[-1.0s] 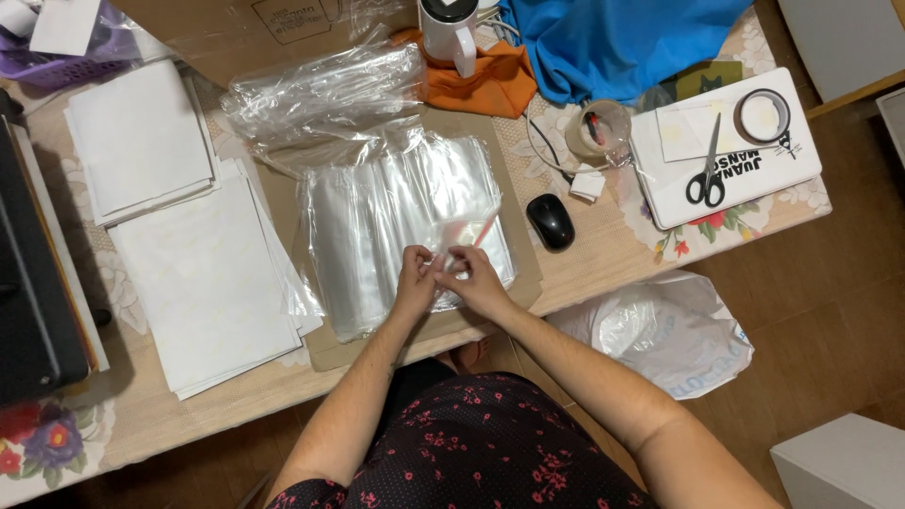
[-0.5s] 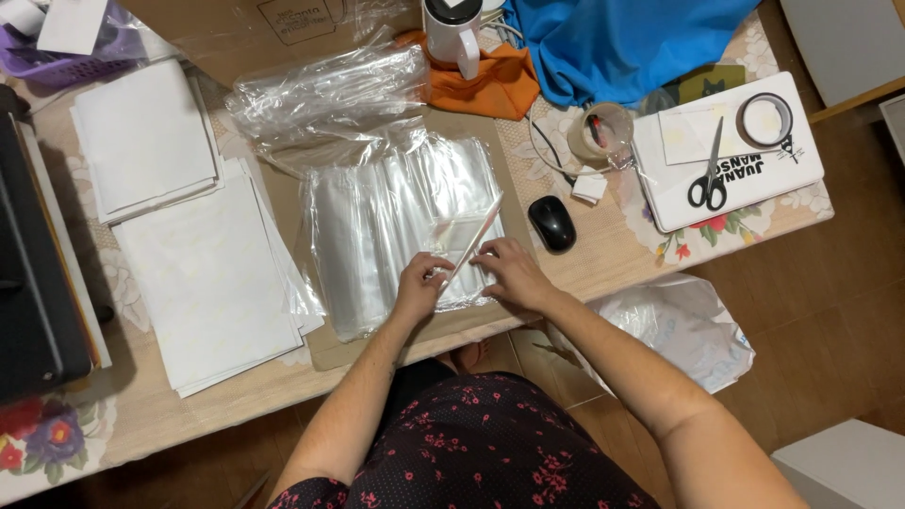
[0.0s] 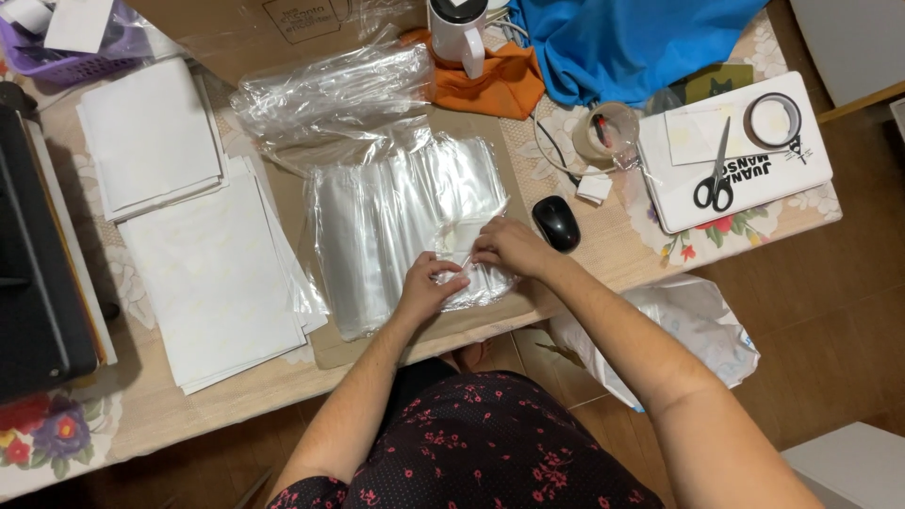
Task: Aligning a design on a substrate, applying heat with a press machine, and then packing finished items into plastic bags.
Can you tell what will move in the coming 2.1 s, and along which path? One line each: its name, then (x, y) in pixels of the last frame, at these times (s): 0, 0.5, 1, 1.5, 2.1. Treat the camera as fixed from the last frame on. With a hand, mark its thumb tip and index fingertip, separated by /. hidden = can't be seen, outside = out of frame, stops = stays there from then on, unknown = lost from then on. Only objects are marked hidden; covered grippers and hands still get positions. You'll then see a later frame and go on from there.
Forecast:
left hand: (466, 283)/(460, 271) (458, 275)/(455, 271) (456, 267)/(450, 270) (462, 278)/(452, 276) (462, 274)/(451, 273)
right hand: (471, 263)/(482, 258) (487, 234)/(491, 223) (506, 241)/(507, 232) (483, 259)/(479, 250) (474, 258)/(483, 247)

